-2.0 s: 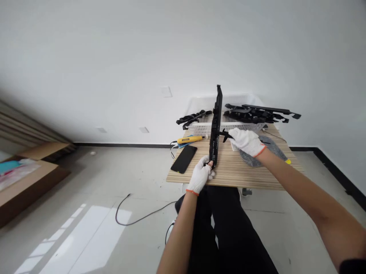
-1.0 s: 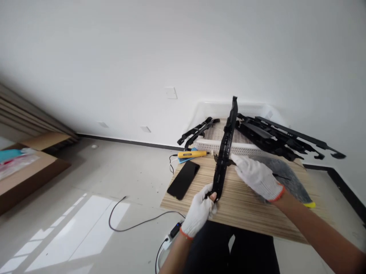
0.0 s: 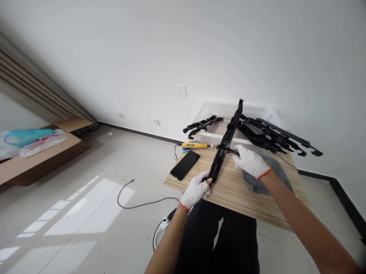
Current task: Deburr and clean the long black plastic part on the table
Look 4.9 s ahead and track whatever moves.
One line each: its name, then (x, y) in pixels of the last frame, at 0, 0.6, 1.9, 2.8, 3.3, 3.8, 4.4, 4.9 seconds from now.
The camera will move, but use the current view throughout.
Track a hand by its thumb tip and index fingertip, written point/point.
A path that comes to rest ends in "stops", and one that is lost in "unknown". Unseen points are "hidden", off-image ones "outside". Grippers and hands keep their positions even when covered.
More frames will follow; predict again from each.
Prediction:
long black plastic part: (227, 142) (225, 143) (221, 141) (220, 138) (223, 137) (224, 137) (226, 135) (222, 137)
black caliper: (232, 151) (234, 152) (231, 151) (225, 170) stops
gray cloth: (272, 174) (272, 174) (272, 174) (272, 174) (263, 170) (268, 172) stops
yellow utility knife: (290, 194) (290, 194) (290, 194) (290, 194) (290, 194) (290, 194) (279, 179) (294, 246)
left hand: (212, 177)/(212, 172) (213, 177)/(212, 172) (212, 177)/(213, 172) (211, 181)/(206, 165) (212, 180)/(209, 168) (211, 180)/(208, 167) (213, 180)/(211, 172) (215, 183)/(214, 174)
right hand: (234, 155)/(236, 150) (236, 155)/(240, 156) (234, 154)/(238, 155) (244, 165)/(244, 157) (271, 167)/(274, 166) (290, 169)/(297, 163) (282, 182)/(280, 177) (287, 215)/(282, 205)

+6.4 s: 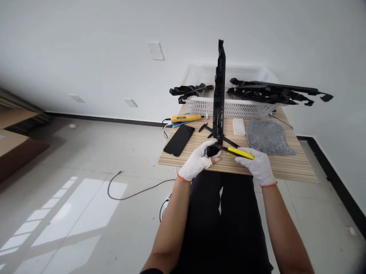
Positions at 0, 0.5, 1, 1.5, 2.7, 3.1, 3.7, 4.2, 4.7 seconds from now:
left hand: (220, 160)/(217, 142) (220, 157)/(216, 143) (218, 157)/(215, 143) (216, 152)/(214, 143) (207, 165)/(217, 142) (206, 165)/(215, 142) (206, 163)/(213, 142) (215, 156)/(213, 144) (211, 144)/(214, 144)
right hand: (235, 159)/(236, 151) (237, 159)/(239, 150) (238, 158)/(240, 150) (238, 158)/(240, 150) (234, 161)/(236, 151) (238, 161)/(238, 151) (239, 159)/(240, 151) (242, 155)/(244, 148) (241, 157)/(243, 150)

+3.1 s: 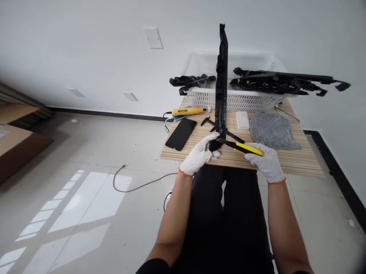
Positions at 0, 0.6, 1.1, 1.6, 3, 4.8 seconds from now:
long black plastic part: (221, 87) (221, 86) (222, 86) (225, 87) (227, 88) (223, 94)
yellow utility knife: (244, 148) (242, 148) (246, 143) (245, 144) (240, 148) (247, 169)
left hand: (209, 159)/(218, 136) (209, 157)/(217, 136) (218, 150)/(216, 138) (215, 138)/(217, 138) (208, 135)/(216, 136) (220, 157)/(222, 141)
right hand: (242, 155)/(242, 146) (243, 153)/(244, 145) (246, 149)/(248, 142) (245, 151)/(247, 144) (240, 156)/(241, 146) (247, 177)/(248, 185)

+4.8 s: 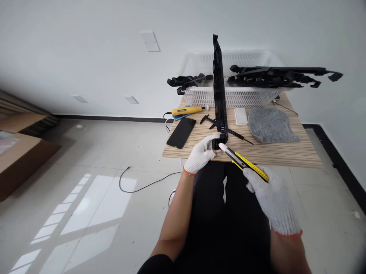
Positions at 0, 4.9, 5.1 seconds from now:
long black plastic part: (219, 91) (226, 98) (228, 93)
yellow utility knife: (245, 162) (265, 133) (252, 140)
left hand: (220, 152)/(221, 137) (219, 148)/(215, 142) (219, 142)/(215, 144)
right hand: (245, 169)/(246, 177) (256, 143)/(261, 129) (248, 147)/(247, 138)

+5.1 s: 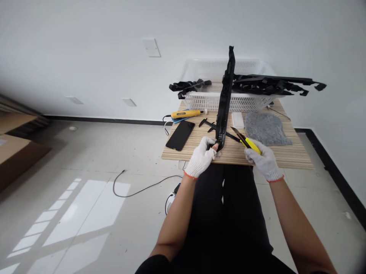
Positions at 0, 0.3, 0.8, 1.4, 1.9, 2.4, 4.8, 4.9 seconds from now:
long black plastic part: (226, 99) (229, 98) (230, 103) (220, 103) (220, 99) (218, 102) stops
yellow utility knife: (248, 142) (242, 146) (244, 140) (244, 140) (245, 140) (244, 140) (238, 145) (238, 145)
left hand: (217, 144)/(213, 147) (216, 137)/(209, 144) (221, 147)/(216, 130) (231, 136)/(220, 137) (226, 130)/(220, 131) (222, 127)/(215, 130) (216, 122)/(212, 126) (216, 123)/(212, 127)

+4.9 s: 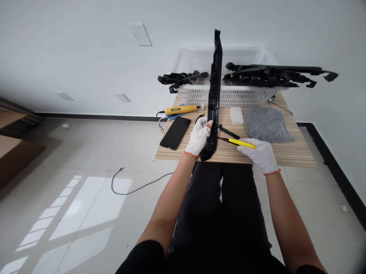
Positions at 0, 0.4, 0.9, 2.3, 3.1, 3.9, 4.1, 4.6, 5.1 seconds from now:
long black plastic part: (214, 95) (215, 95) (215, 96) (215, 93) (218, 103) (223, 88) (224, 87) (227, 90) (224, 86)
yellow utility knife: (237, 142) (238, 142) (237, 142) hidden (234, 150) (234, 148) (233, 145) stops
left hand: (213, 119)/(209, 123) (214, 121)/(210, 123) (215, 121)/(210, 123) (209, 127)/(205, 122) (212, 148)/(209, 147) (213, 147)/(207, 143) (213, 147)/(208, 140) stops

